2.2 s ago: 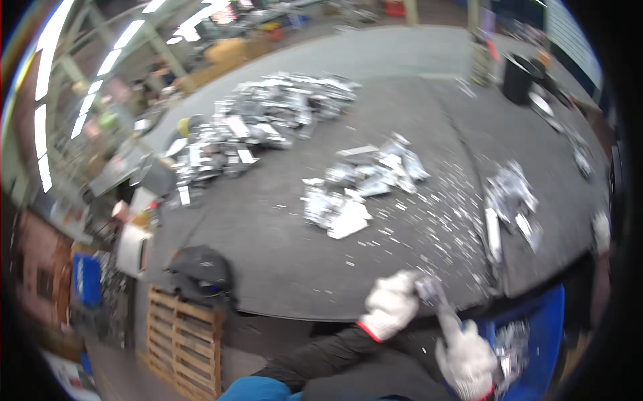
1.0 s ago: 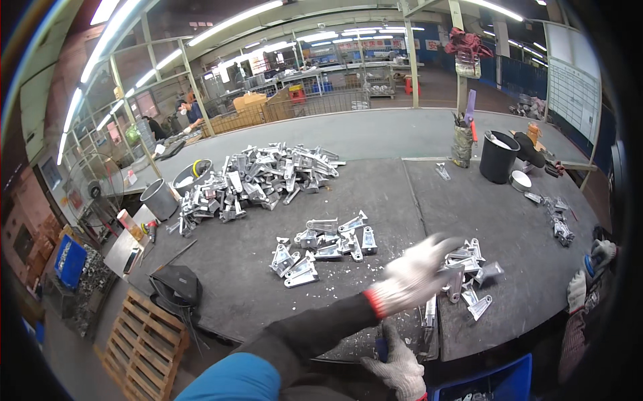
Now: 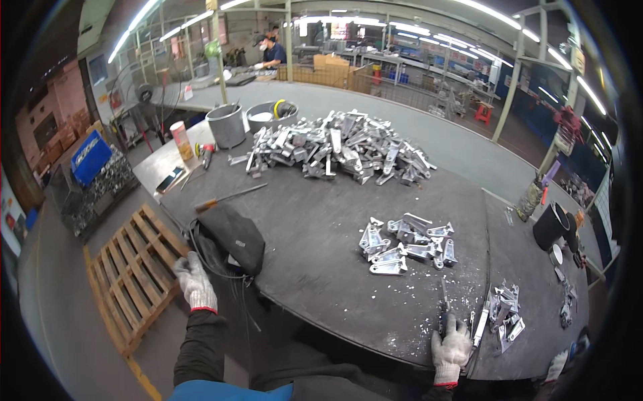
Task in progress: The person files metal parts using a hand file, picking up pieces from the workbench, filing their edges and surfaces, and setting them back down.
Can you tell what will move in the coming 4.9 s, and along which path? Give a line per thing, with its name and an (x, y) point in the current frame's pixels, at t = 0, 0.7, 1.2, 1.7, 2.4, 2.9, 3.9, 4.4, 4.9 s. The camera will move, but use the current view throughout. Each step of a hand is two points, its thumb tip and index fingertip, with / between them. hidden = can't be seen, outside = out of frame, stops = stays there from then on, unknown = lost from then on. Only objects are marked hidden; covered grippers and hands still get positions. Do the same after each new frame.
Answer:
left hand: (193, 254)/(191, 259) (205, 242)/(204, 241) (174, 187)/(162, 178) (177, 194)/(166, 181) (168, 199)/(153, 186) (191, 205)/(191, 193) (179, 205)/(185, 196) (219, 179)/(221, 164) (371, 277)/(383, 261)
right hand: (434, 338)/(453, 313) (381, 322)/(402, 299) (381, 333)/(383, 313) (386, 333)/(390, 319) (376, 313)/(386, 313) (376, 317)/(389, 312) (404, 357)/(411, 353) (376, 330)/(382, 313) (388, 344)/(393, 333)

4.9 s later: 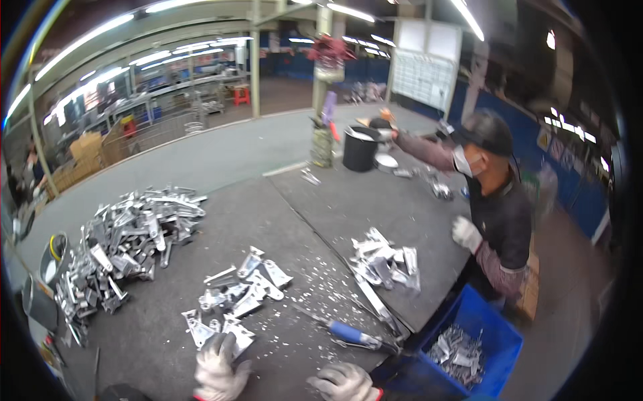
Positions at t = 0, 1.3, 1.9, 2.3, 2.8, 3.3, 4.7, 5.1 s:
cast metal bracket: hidden hidden (240, 328) (228, 341) (251, 372) (252, 373) (259, 366) (256, 376)
left hand: (243, 363)/(235, 344) (244, 341)/(234, 329) (242, 333)/(220, 312) (246, 347)/(229, 332) (268, 368)/(254, 354) (267, 369)/(253, 356) (270, 367)/(260, 356) (270, 372)/(258, 361)
right hand: (324, 390)/(316, 383) (318, 386)/(308, 380) (318, 395)/(307, 387) (319, 395)/(306, 387) (321, 394)/(310, 389) (322, 394)/(310, 389) (321, 393)/(310, 387) (367, 333)/(369, 317)

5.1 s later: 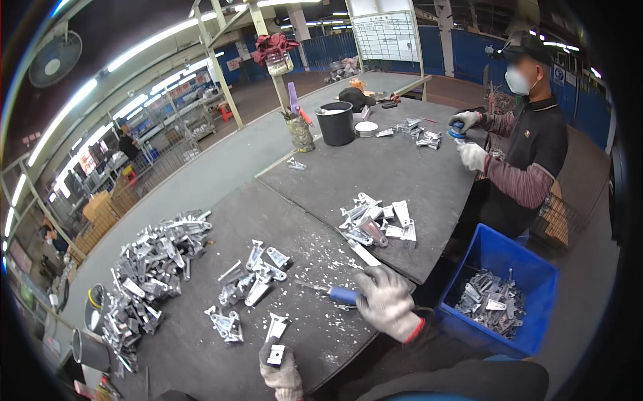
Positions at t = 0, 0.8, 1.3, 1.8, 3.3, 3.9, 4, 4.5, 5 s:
blue-handled pneumatic file: (344, 296) (359, 298) (373, 344) (374, 358) (372, 371) (376, 376) (377, 369) (385, 366) (382, 345)
cast metal bracket: (275, 355) (317, 350) (317, 353) (315, 355) (316, 355) (316, 355) (316, 355) (318, 354) (318, 346)
left hand: (287, 350)/(274, 340) (324, 349)/(317, 329) (323, 353)/(318, 332) (320, 347)/(320, 334) (319, 349)/(321, 334) (318, 352)/(319, 334) (319, 350)/(320, 333) (321, 350)/(322, 334) (320, 341)/(319, 329)
right hand: (362, 293)/(357, 277) (368, 311)/(351, 279) (376, 371)/(358, 326) (380, 381)/(357, 351) (376, 386)/(350, 359) (381, 392)/(356, 369) (382, 387)/(356, 364) (389, 385)/(367, 365) (377, 367)/(372, 355)

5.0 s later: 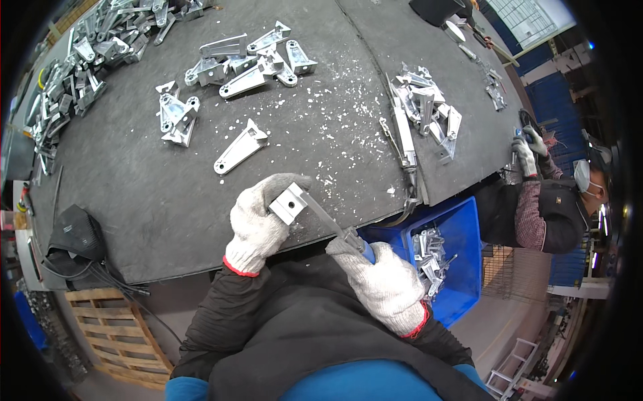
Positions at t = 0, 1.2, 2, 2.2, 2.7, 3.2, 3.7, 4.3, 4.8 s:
blue-handled pneumatic file: (356, 244) (340, 265) (336, 268) (337, 264) (331, 264) (338, 271) (336, 267) (355, 239) (359, 239)
cast metal bracket: (289, 204) (297, 216) (291, 217) (292, 215) (285, 217) (278, 219) (285, 219) (302, 205) (306, 201)
left hand: (297, 197)/(303, 179) (302, 209)/(309, 187) (298, 208)/(305, 185) (300, 207)/(308, 184) (298, 207)/(305, 184) (297, 214)/(301, 186) (298, 209)/(303, 185) (308, 202)/(313, 180) (307, 201)/(315, 180)
right hand: (341, 270)/(342, 251) (339, 296)/(330, 250) (340, 304)/(331, 263) (337, 298)/(328, 255) (335, 296)/(318, 261) (339, 306)/(326, 247) (331, 312)/(314, 260) (359, 270)/(336, 235) (363, 268)/(336, 232)

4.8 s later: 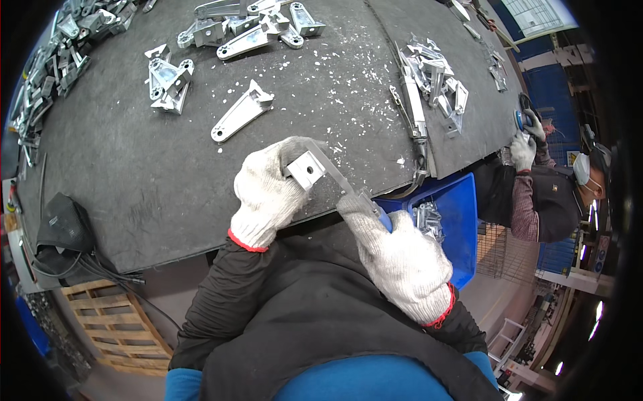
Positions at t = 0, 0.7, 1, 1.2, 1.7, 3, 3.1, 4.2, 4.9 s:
blue-handled pneumatic file: (370, 211) (371, 165) (366, 158) (359, 159) (371, 156) (341, 251) stops
cast metal bracket: (305, 170) (274, 144) (364, 80) (400, 36) (439, 44) stops
cast metal bracket: (243, 111) (243, 111) (243, 111) (244, 109) (247, 104) (283, 202) (282, 203) (286, 200) (279, 200)
left hand: (312, 170)/(320, 147) (304, 150)/(300, 113) (394, 90)/(392, 65) (449, 42)/(431, 12) (249, 125)/(228, 98) (295, 189)/(293, 172) (298, 195)/(297, 174) (291, 187)/(295, 166) (285, 192)/(284, 164)
right hand: (373, 242)/(345, 203) (355, 189)/(372, 140) (353, 187)/(365, 132) (351, 184)/(359, 132) (358, 182)/(372, 126) (341, 281)/(327, 228) (335, 284)/(320, 228) (341, 285)/(325, 233) (344, 281)/(325, 232)

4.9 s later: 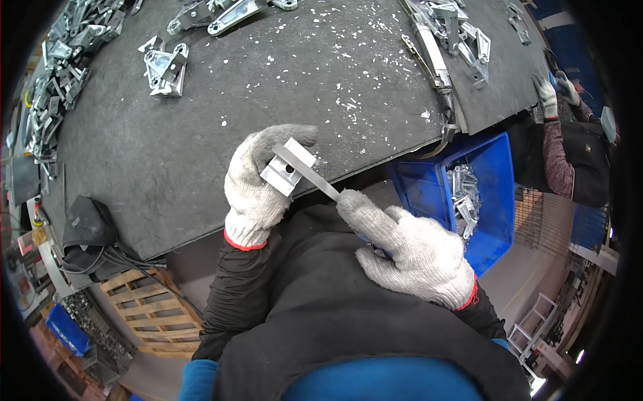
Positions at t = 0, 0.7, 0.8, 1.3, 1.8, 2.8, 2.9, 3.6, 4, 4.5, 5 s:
blue-handled pneumatic file: (362, 221) (380, 199) (381, 195) (380, 186) (383, 182) (351, 198) (349, 200) (344, 224) (350, 219) (377, 189) (379, 173)
cast metal bracket: (287, 167) (306, 156) (308, 152) (305, 151) (297, 144) (283, 149) (283, 148) (278, 150) (281, 151) (295, 143) (303, 134)
left hand: (297, 159)/(293, 129) (316, 148)/(320, 127) (315, 152)/(323, 124) (305, 155)/(320, 126) (307, 152)/(310, 116) (314, 154)/(280, 114) (315, 155)/(280, 114) (312, 158)/(277, 117) (309, 159)/(273, 118) (319, 156)/(294, 118) (324, 149)/(306, 108)
right hand: (368, 255)/(344, 200) (381, 231)/(359, 183) (386, 226)/(358, 182) (385, 224)/(353, 181) (388, 219)/(369, 156) (356, 235)/(327, 192) (358, 234)/(328, 190) (355, 265)/(323, 188) (361, 259)/(332, 180) (376, 223)/(357, 172) (391, 208)/(356, 165)

